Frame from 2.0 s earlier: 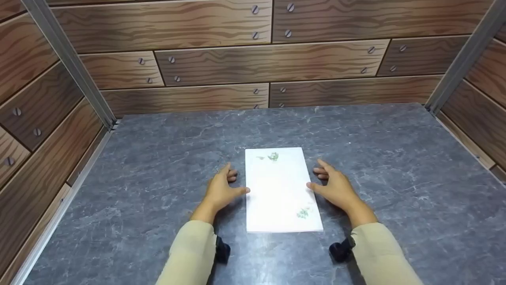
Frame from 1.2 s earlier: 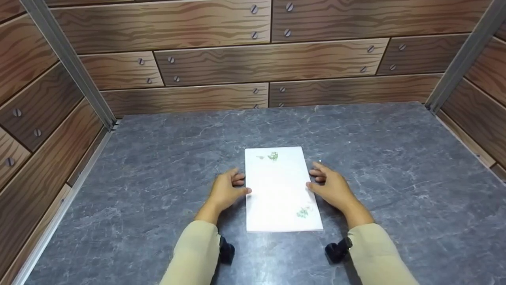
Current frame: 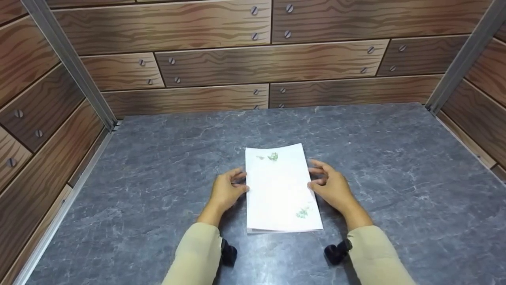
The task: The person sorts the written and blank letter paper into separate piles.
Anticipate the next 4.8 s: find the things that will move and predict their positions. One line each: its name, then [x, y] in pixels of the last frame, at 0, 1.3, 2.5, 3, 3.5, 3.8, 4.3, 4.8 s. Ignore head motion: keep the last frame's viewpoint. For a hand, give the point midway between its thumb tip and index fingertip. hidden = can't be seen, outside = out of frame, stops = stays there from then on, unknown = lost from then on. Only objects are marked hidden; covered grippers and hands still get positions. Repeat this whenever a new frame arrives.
white letter paper with green floral print: [279, 187] [272, 182] [245, 183] [228, 188] [217, 191] [211, 191] [207, 191] [206, 192]
left hand: [253, 180] [248, 180] [221, 182] [206, 186] [195, 187] [189, 187] [186, 188] [185, 190]
right hand: [315, 175] [309, 175] [281, 175] [267, 178] [256, 180] [251, 182] [247, 182] [246, 183]

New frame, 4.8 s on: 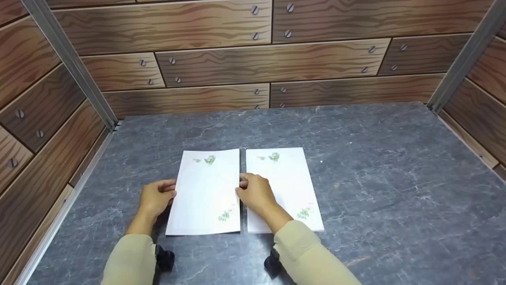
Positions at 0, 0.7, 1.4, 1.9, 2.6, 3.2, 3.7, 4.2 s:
left hand: [186, 190] [185, 186] [182, 179] [181, 168] [204, 166] [230, 166] [244, 168] [254, 175]
right hand: [247, 183] [247, 184] [242, 175] [248, 167] [271, 163] [295, 162] [307, 164] [311, 169]

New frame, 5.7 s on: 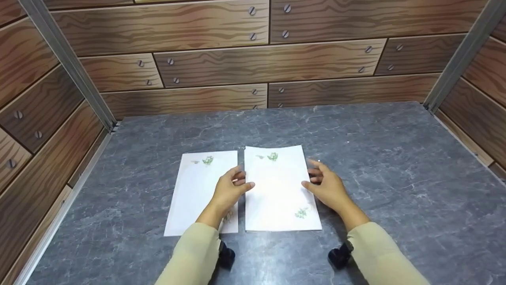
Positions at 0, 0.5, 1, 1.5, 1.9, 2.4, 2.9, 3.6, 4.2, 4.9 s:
white letter paper with green floral print: [278, 188] [278, 189] [277, 183] [271, 179] [258, 179] [242, 182] [226, 186] [211, 188] [206, 189] [205, 190]
left hand: [255, 177] [253, 181] [251, 179] [245, 175] [232, 176] [218, 178] [203, 183] [188, 185] [184, 186] [183, 186]
right hand: [311, 174] [315, 175] [313, 175] [308, 171] [295, 171] [280, 173] [266, 176] [252, 179] [247, 179] [243, 181]

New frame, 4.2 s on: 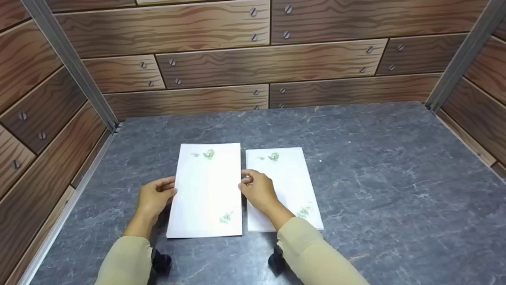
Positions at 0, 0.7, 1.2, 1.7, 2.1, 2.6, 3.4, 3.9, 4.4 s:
left hand: [186, 186] [185, 187] [185, 189] [185, 188] [187, 184] [191, 171] [213, 169] [229, 170] [246, 174]
right hand: [248, 180] [245, 181] [246, 181] [247, 181] [247, 177] [247, 167] [268, 162] [284, 163] [300, 164]

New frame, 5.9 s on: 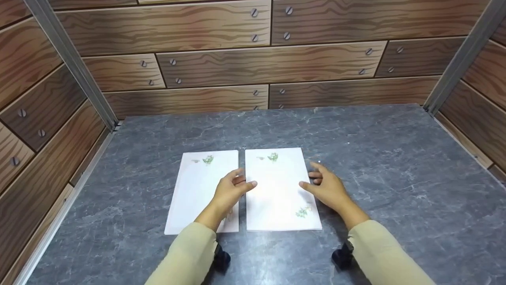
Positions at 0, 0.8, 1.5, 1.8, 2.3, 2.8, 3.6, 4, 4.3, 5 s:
white letter paper with green floral print: [278, 188] [279, 187] [282, 190] [282, 191] [278, 186] [267, 182] [242, 180] [230, 180] [223, 182] [212, 184]
left hand: [257, 178] [255, 177] [257, 180] [259, 181] [254, 177] [243, 174] [219, 174] [206, 174] [200, 175] [189, 177]
right hand: [312, 175] [314, 173] [316, 176] [314, 177] [312, 174] [303, 170] [280, 168] [268, 169] [262, 170] [251, 175]

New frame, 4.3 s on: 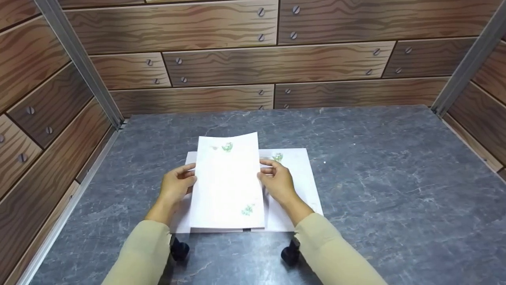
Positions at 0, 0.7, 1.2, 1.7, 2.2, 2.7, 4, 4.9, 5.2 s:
white letter paper with green floral print: [228, 181] [216, 184] [212, 188] stops
left hand: [205, 174] [194, 176] [191, 179] [190, 181] [188, 183] [187, 180] [204, 159] [239, 165] [247, 169]
right hand: [267, 170] [256, 175] [251, 177] [250, 178] [250, 178] [251, 175] [268, 162] [303, 161] [308, 163]

